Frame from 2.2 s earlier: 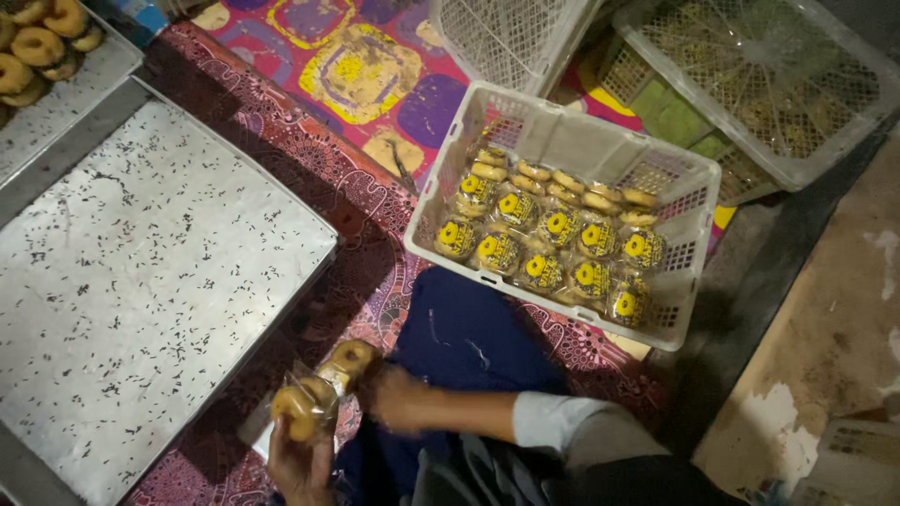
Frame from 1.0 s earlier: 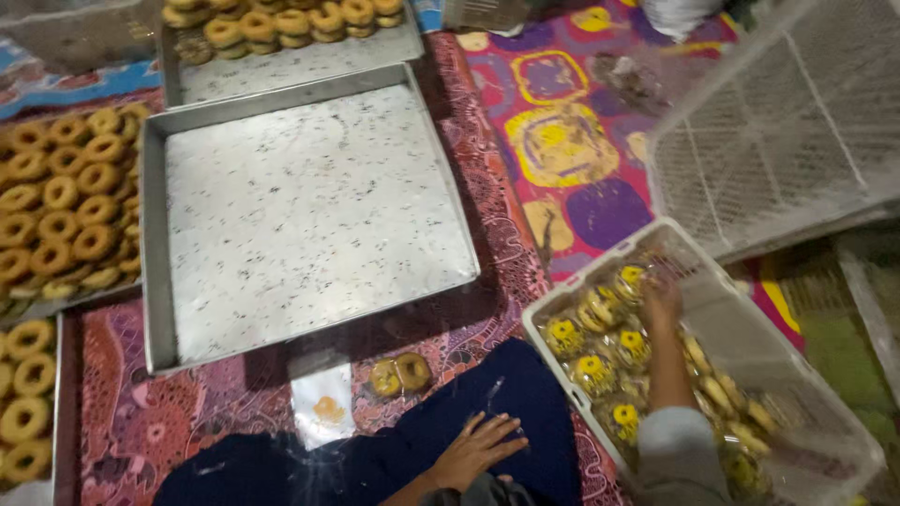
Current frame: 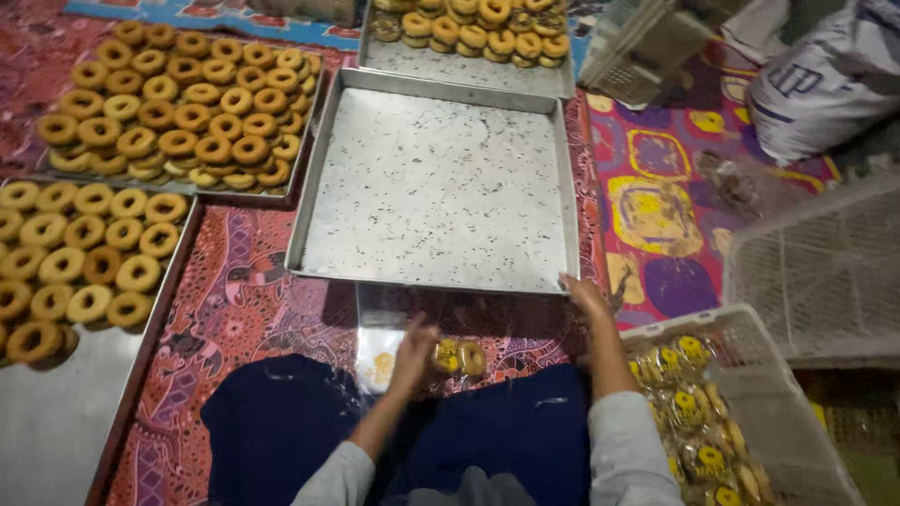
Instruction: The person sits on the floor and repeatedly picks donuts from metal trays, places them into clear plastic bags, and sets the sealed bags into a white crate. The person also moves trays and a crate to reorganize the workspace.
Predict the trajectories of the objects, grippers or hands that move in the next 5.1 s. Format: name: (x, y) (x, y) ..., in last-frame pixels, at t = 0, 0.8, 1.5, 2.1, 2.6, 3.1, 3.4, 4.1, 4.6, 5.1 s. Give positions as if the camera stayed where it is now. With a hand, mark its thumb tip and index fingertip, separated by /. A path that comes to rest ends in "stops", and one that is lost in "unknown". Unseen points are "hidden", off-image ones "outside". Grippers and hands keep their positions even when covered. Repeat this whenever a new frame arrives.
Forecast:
empty metal tray with sprinkle crumbs: (439, 187) (624, 244) (666, 195) (635, 222) (632, 166) stops
metal tray piled full of donuts: (180, 112) (180, 112) (180, 112) (180, 112) (180, 112) (223, 134) (223, 122) (207, 135) (191, 202) (209, 211)
empty beige plastic crate: hidden (419, 214) (419, 214) (419, 214) (382, 222) (405, 186) stops
left hand: (434, 336)/(428, 324) (539, 265)/(530, 259) (314, 423)/(309, 412) (282, 369)/(283, 365) (221, 293)/(228, 288) (163, 320)/(184, 304) (171, 320)/(181, 307) (157, 285)/(183, 276) (151, 279)/(161, 268) (187, 280)/(173, 273)
right hand: (558, 273)/(560, 288) (688, 392)/(687, 378) (668, 247)/(663, 238) (584, 234)/(600, 230) (315, 165)/(319, 155) (284, 185)/(292, 197) (290, 169)/(285, 186) (252, 194)/(265, 201) (290, 268)/(301, 275) (323, 215)/(318, 219)

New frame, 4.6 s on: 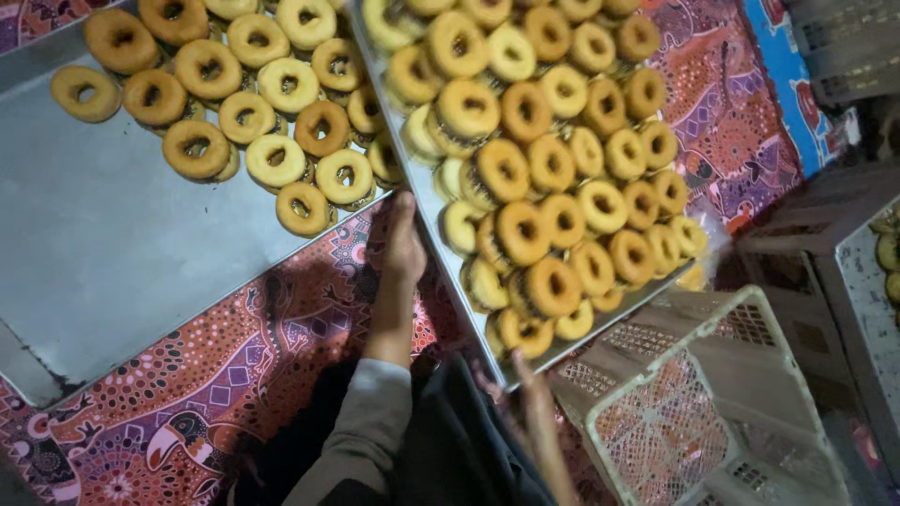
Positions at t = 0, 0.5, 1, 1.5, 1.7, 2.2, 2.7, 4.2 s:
metal tray piled full of donuts: (532, 169) (531, 192) (544, 213) (672, 289) (770, 413) outside outside (730, 484)
metal tray half filled with donuts: (169, 183) (169, 183) (169, 183) (169, 183) (169, 183) (169, 183) (188, 175) (220, 187)
left hand: (406, 195)/(419, 174) (429, 231)/(423, 194) (412, 257)/(415, 219) (494, 364)/(495, 315) (564, 432)/(566, 382) outside/(590, 491) (348, 278)/(317, 263) (363, 279)/(345, 280)
right hand: (520, 352)/(508, 340) (609, 347)/(590, 318) (614, 371)/(604, 345) outside/(716, 480) outside outside outside outside

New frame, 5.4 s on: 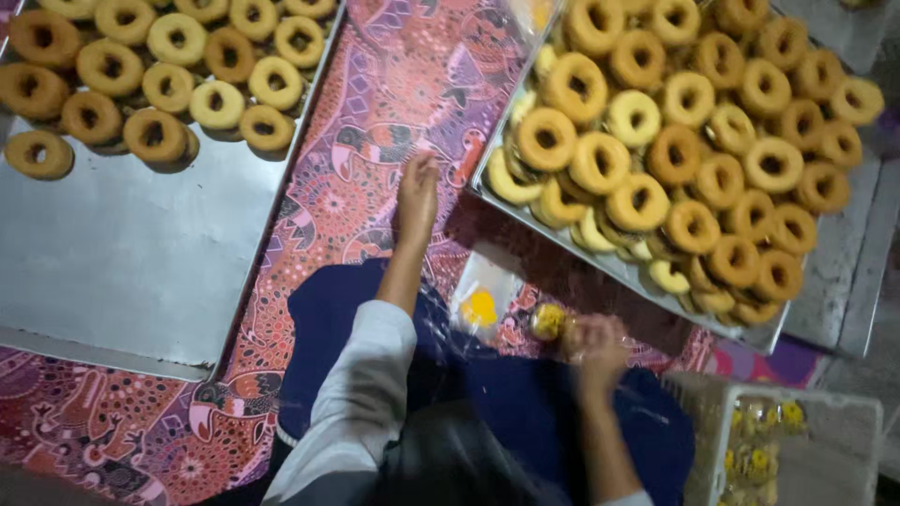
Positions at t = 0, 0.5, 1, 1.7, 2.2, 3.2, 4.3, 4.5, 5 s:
clear packet of plastic bags: (532, 17) (532, 17) (511, 65) (399, 178) (383, 180) (452, 314) (535, 340) (492, 334) (390, 190)
thin stack of clear bags with yellow logo: hidden hidden hidden hidden hidden hidden hidden (580, 373) (496, 333)
left hand: (433, 160)/(432, 150) (387, 158)/(396, 154) (369, 158)/(384, 157) (365, 165)/(357, 172) (357, 175)/(378, 161) (410, 287)/(436, 264) (484, 307)/(501, 295) (474, 303)/(492, 293) (368, 181)/(373, 170)
right hand: (606, 311)/(596, 317) (395, 49)/(411, 27) (459, 70)/(479, 76) (419, 165)/(431, 144) (415, 187)/(412, 161) (502, 344)/(498, 322) (595, 361)/(601, 350) (598, 354)/(598, 342) (522, 346)/(514, 329)

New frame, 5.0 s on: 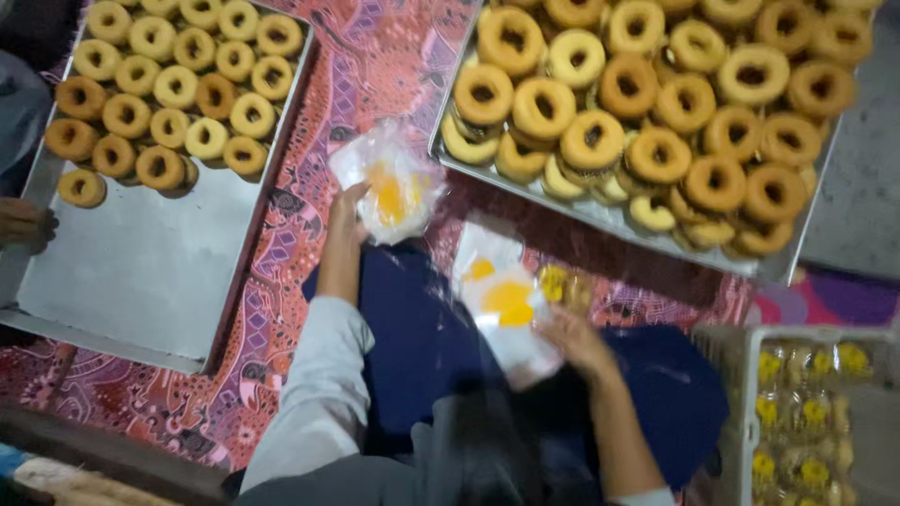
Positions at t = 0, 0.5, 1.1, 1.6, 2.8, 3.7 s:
clear packet of plastic bags: (388, 186) (422, 62) (422, 62) hidden hidden hidden
thin stack of clear bags with yellow logo: (510, 316) (515, 279) (399, 395) (401, 364) (432, 342) (526, 286)
left hand: (368, 181)/(375, 169) (386, 181)/(387, 175) (371, 378)/(390, 358) (391, 353)/(381, 338) (416, 323)/(417, 306) (480, 298)/(484, 275)
right hand: (537, 328)/(532, 311) (533, 299)/(530, 285) (423, 387)/(421, 375) (421, 363)/(431, 358) (454, 335)/(456, 332) (544, 284)/(545, 279)

